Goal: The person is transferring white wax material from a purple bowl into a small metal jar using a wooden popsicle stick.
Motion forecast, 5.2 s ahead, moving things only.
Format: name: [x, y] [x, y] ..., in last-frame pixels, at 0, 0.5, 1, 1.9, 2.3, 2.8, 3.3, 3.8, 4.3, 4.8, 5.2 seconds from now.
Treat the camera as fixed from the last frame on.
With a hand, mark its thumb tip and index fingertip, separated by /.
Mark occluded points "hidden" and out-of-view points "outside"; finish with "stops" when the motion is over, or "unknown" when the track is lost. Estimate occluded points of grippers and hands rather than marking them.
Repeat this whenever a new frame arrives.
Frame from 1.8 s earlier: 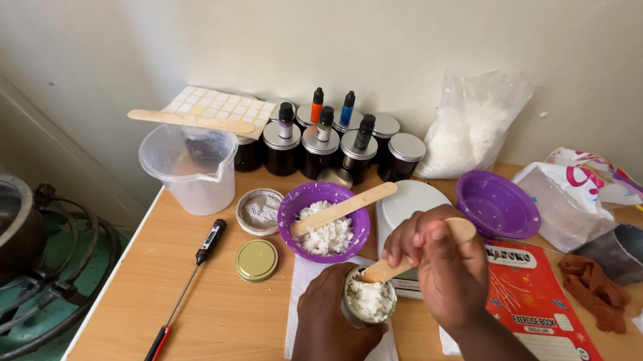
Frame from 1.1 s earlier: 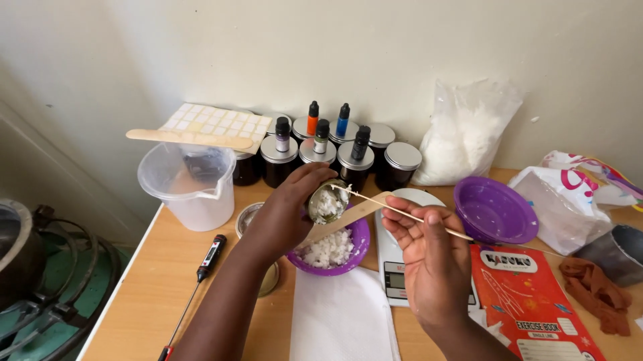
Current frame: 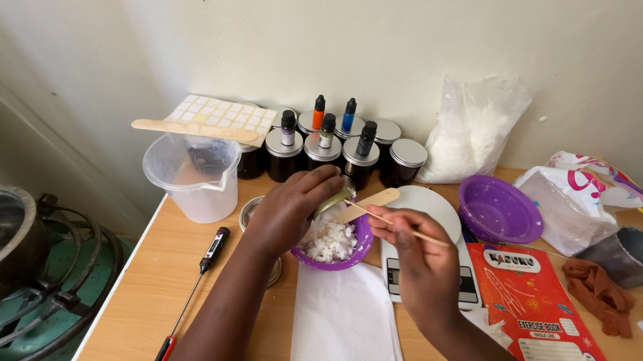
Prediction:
small glass jar: [336, 197] [338, 192] [339, 196] [328, 194] [335, 191] [309, 174] [358, 300] [350, 307] stops
wooden popsicle stick: [396, 223] [408, 215] [395, 230] [359, 258] [393, 224] [400, 222] [393, 224] [388, 216] [338, 185] [296, 175] [272, 165]
wooden popsicle stick: [352, 212] [352, 212] [352, 212] [352, 212] [352, 212] [352, 212] [352, 212] [352, 212] [352, 212] [348, 215] [373, 223]
left hand: [317, 200]/[344, 179] [318, 198]/[341, 177] [319, 202]/[344, 178] [309, 200]/[336, 170] [315, 193]/[342, 170] [293, 188]/[304, 144] [373, 353]/[358, 282] outside/[332, 294] [354, 196]/[348, 182] [306, 156]/[320, 166] [275, 141]/[296, 152]
right hand: [397, 225]/[382, 215] [430, 209]/[418, 210] [409, 230]/[400, 227] [356, 280]/[349, 262] [390, 231]/[374, 221] [411, 217]/[397, 223] [395, 225]/[387, 221] [398, 224]/[398, 208] [388, 213]/[391, 180] [369, 217]/[352, 209] [377, 237]/[373, 221]

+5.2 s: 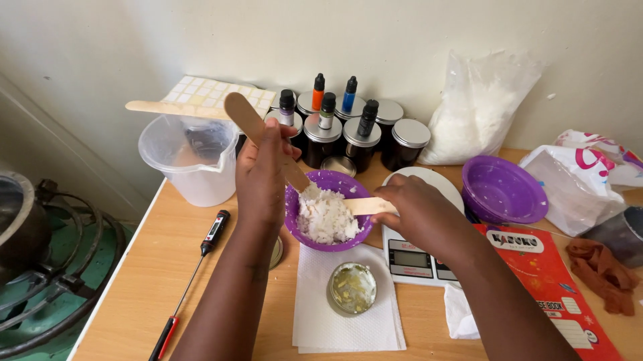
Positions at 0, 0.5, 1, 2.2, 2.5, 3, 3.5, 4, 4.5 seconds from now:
wooden popsicle stick: [269, 145] [264, 146] [301, 159] [279, 153] [289, 155] [274, 153] [281, 142] [305, 154] [302, 156]
wooden popsicle stick: [374, 206] [367, 194] [350, 190] [345, 204] [341, 197] [349, 202] [340, 199] [340, 182] [341, 187]
left hand: [271, 120]/[294, 132] [258, 118]/[287, 135] [317, 143]/[328, 160] [275, 125]/[292, 141] [292, 131]/[308, 148] [272, 126]/[289, 142] [275, 128]/[285, 127] [307, 138]/[312, 135] [302, 138]/[304, 136]
right hand: [377, 219]/[374, 204] [415, 188]/[388, 188] [389, 180]/[369, 184] [378, 184]/[363, 192] [377, 177]/[358, 184] [382, 183]/[368, 190] [382, 181]/[366, 186] [379, 169]/[360, 174] [386, 172]/[367, 179]

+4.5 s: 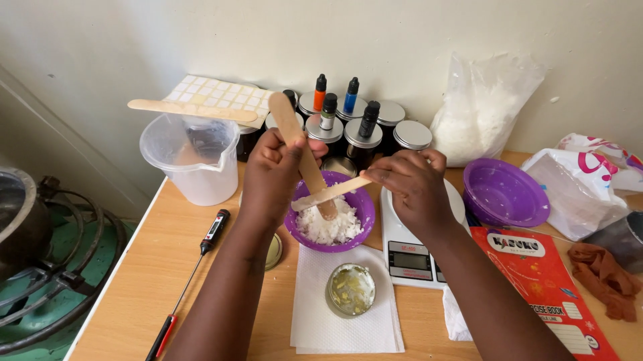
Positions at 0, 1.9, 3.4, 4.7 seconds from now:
wooden popsicle stick: [302, 156] [296, 151] [291, 149] [328, 159]
wooden popsicle stick: [342, 188] [360, 206] [357, 188] [364, 202]
left hand: [302, 138]/[305, 136] [295, 133]/[297, 130] [289, 131]/[294, 127] [333, 146]/[337, 138]
right hand: [386, 174]/[367, 180] [413, 351]/[407, 350] [383, 189]/[367, 192] [374, 202]/[374, 204]

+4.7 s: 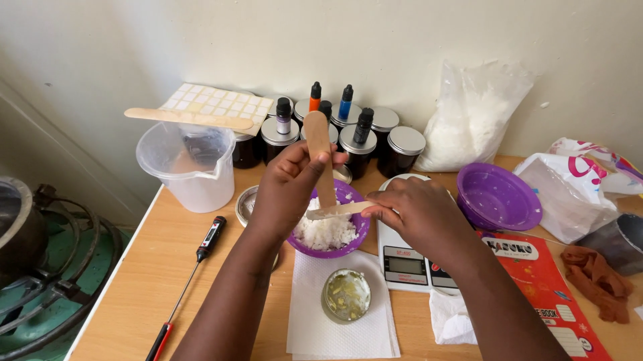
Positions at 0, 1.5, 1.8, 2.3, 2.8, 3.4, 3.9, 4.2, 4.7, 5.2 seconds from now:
wooden popsicle stick: [321, 165] [321, 172] [313, 168] [269, 163] [249, 169] [282, 189] [288, 184] [301, 191] [287, 189] [279, 190]
wooden popsicle stick: [358, 208] [349, 210] [349, 212] [364, 205] [369, 207] [361, 219] [367, 208] [361, 206] [351, 218] [342, 239]
left hand: [326, 153]/[331, 145] [335, 173]/[334, 179] [327, 166]/[324, 173] [275, 152]/[268, 161] [239, 146]/[240, 178] [244, 167]/[265, 204] [233, 164]/[258, 185] [253, 183]/[268, 190] [239, 180]/[256, 188] [227, 186]/[250, 190]
right hand: [368, 207]/[368, 210] [362, 216]/[366, 203] [358, 218]/[362, 206] [368, 214]/[371, 200] [377, 221]/[375, 208] [349, 213]/[344, 213] [362, 200]/[352, 201] [357, 203]/[347, 205] [351, 215]/[336, 215] [339, 235]/[326, 237]

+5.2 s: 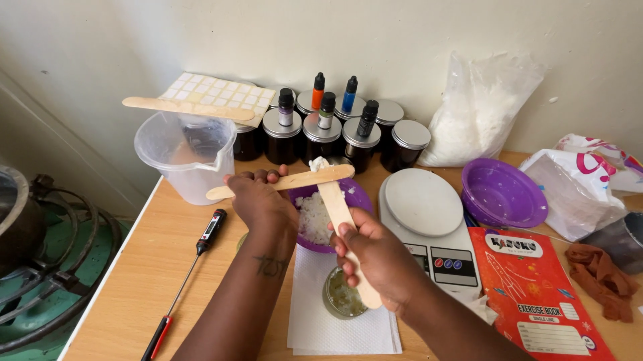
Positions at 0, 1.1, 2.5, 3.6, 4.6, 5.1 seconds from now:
wooden popsicle stick: [281, 183] [281, 187] [270, 179] [266, 184] [265, 188] [253, 185]
wooden popsicle stick: [346, 233] [364, 208] [361, 204] [354, 205] [342, 194] [306, 217]
left hand: [228, 178]/[252, 182] [241, 160]/[256, 177] [239, 137]/[252, 167] [221, 159]/[237, 187] [220, 136]/[242, 177] [191, 156]/[218, 183]
right hand: [342, 229]/[329, 231] [358, 210]/[351, 200] [380, 241]/[359, 207] [364, 253]/[361, 203] [361, 230]/[341, 199] [328, 285]/[320, 224]

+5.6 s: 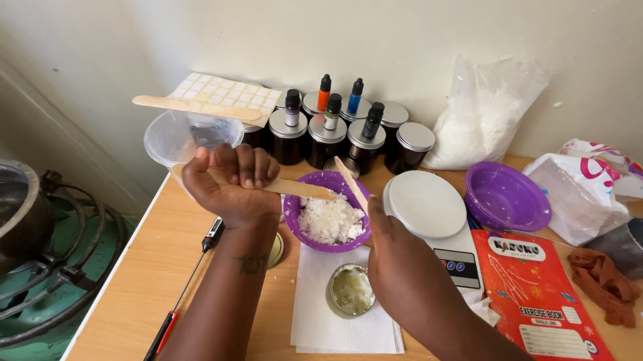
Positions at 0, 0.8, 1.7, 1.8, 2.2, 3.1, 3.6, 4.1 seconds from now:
wooden popsicle stick: [253, 183] [254, 183] [262, 174] [255, 172] [295, 186] [276, 186] [268, 178] [259, 177]
wooden popsicle stick: [362, 201] [349, 209] [353, 205] [356, 212] [359, 206] [350, 216] [362, 205] [374, 208]
left hand: [207, 154]/[231, 179] [207, 153]/[230, 177] [205, 134]/[243, 173] [192, 133]/[231, 172] [256, 149]/[263, 175] [234, 159]/[252, 174] [232, 148]/[251, 175] [233, 134]/[249, 163]
right hand: [374, 250]/[370, 199] [365, 258]/[361, 208] [365, 254]/[360, 207] [369, 253]/[365, 211] [368, 239]/[374, 206] [367, 249]/[372, 243] [392, 244]/[373, 218] [401, 237]/[383, 207]

